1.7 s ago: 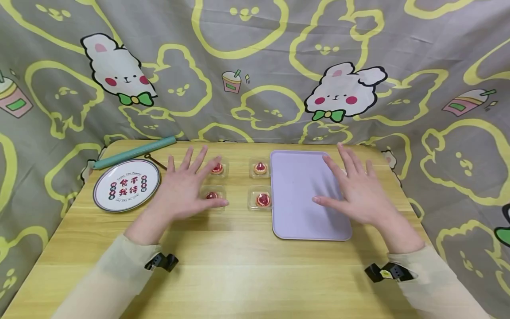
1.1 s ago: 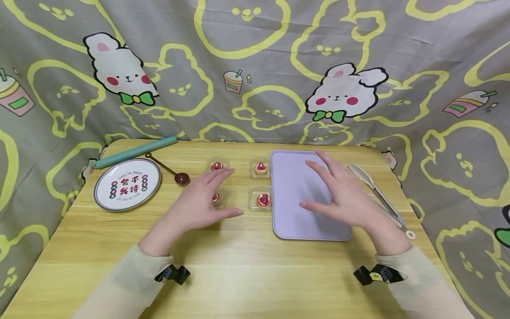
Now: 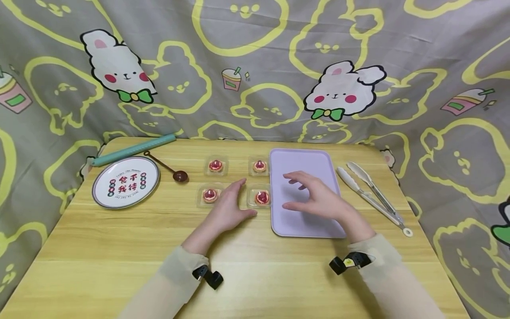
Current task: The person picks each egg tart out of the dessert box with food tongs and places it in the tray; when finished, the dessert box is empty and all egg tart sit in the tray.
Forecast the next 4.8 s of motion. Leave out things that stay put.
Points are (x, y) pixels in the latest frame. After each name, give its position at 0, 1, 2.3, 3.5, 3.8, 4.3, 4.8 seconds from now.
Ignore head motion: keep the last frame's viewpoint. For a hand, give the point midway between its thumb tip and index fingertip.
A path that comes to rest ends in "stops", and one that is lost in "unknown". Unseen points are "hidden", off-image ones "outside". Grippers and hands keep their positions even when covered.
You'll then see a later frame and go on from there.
right hand: (284, 192) (265, 195) (262, 196) (265, 193) (267, 192) (268, 192) (265, 199)

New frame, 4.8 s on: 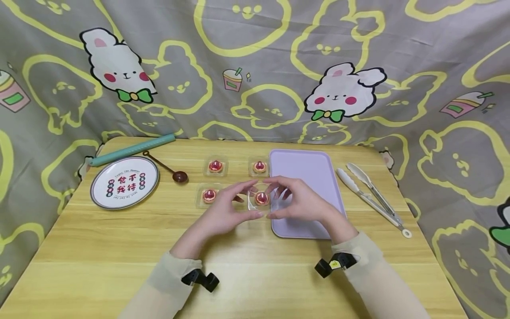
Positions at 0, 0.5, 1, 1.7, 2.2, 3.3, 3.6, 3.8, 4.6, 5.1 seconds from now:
clear plastic dome lid: (261, 198) (259, 195) (260, 191) (259, 192) (259, 195) (258, 208) (259, 214) (259, 216) (260, 222) (260, 221)
left hand: (261, 198) (254, 194) (251, 189) (250, 195) (251, 195) (251, 209) (251, 215) (250, 218) (250, 225) (249, 224)
right hand: (266, 200) (266, 195) (270, 187) (267, 192) (266, 194) (267, 209) (267, 215) (267, 219) (266, 226) (267, 225)

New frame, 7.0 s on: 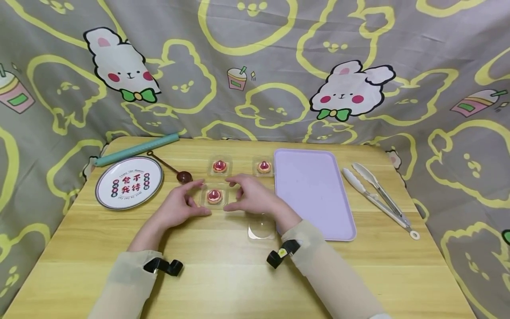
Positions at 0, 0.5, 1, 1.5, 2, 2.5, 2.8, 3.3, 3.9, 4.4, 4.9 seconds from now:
clear plastic dome lid: (214, 197) (213, 198) (213, 200) (212, 200) (213, 199) (219, 192) (229, 188) (242, 200) (254, 200) (256, 199) (256, 195)
left hand: (206, 196) (208, 201) (208, 204) (209, 205) (209, 204) (207, 201) (203, 198) (235, 200) (248, 200) (249, 198) (246, 191)
right hand: (224, 194) (219, 198) (216, 199) (215, 200) (217, 199) (224, 192) (234, 188) (246, 199) (259, 198) (264, 198) (265, 191)

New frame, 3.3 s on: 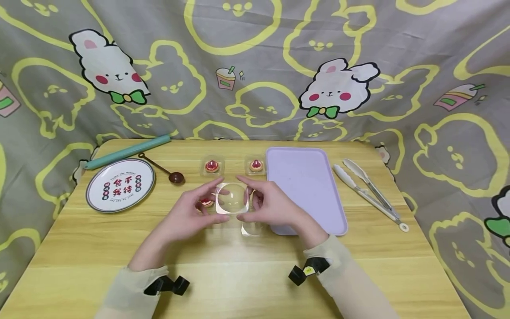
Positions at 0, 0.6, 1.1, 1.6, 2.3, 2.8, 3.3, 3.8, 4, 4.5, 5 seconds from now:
clear plastic dome lid: (232, 198) (244, 197) (246, 196) (246, 193) (246, 195) (245, 197) (242, 199) (225, 209) (219, 214) (216, 226) (218, 227)
left hand: (226, 199) (238, 198) (240, 196) (237, 189) (239, 195) (238, 194) (235, 197) (217, 210) (212, 216) (207, 228) (208, 230)
right hand: (237, 197) (250, 196) (255, 196) (255, 189) (254, 195) (254, 193) (251, 198) (232, 209) (227, 215) (224, 227) (226, 229)

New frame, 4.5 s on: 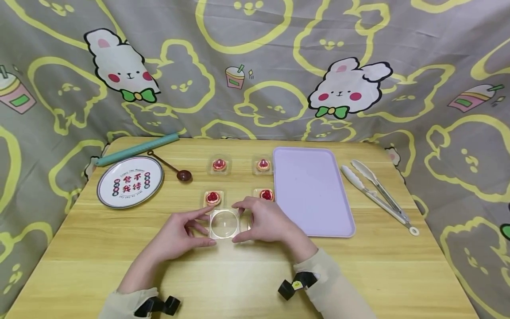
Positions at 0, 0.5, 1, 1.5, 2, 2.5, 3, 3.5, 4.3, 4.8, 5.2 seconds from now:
left hand: (214, 226) (215, 228) (217, 225) (214, 221) (226, 196) (249, 169) (255, 166) (260, 164) (261, 169) stops
right hand: (232, 226) (233, 227) (235, 225) (239, 219) (261, 193) (274, 169) (271, 163) (269, 164) stops

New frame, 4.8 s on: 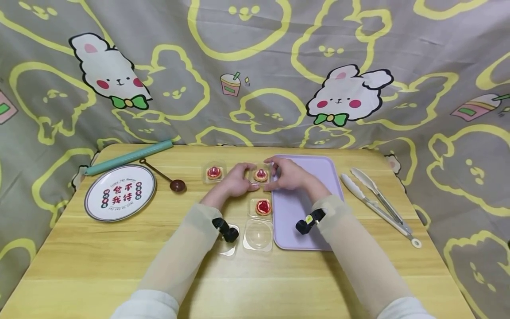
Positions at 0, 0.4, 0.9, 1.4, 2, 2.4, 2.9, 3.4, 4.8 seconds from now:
clear plastic dome lid: (261, 175) (261, 173) (261, 173) (260, 173) (260, 180) (259, 187) (259, 195) (256, 198) (255, 206)
left hand: (258, 177) (258, 177) (255, 173) (254, 172) (257, 176) (252, 183) (251, 190) (249, 193) (249, 200)
right hand: (265, 175) (265, 174) (267, 174) (268, 173) (265, 179) (265, 184) (265, 190) (268, 191) (264, 202)

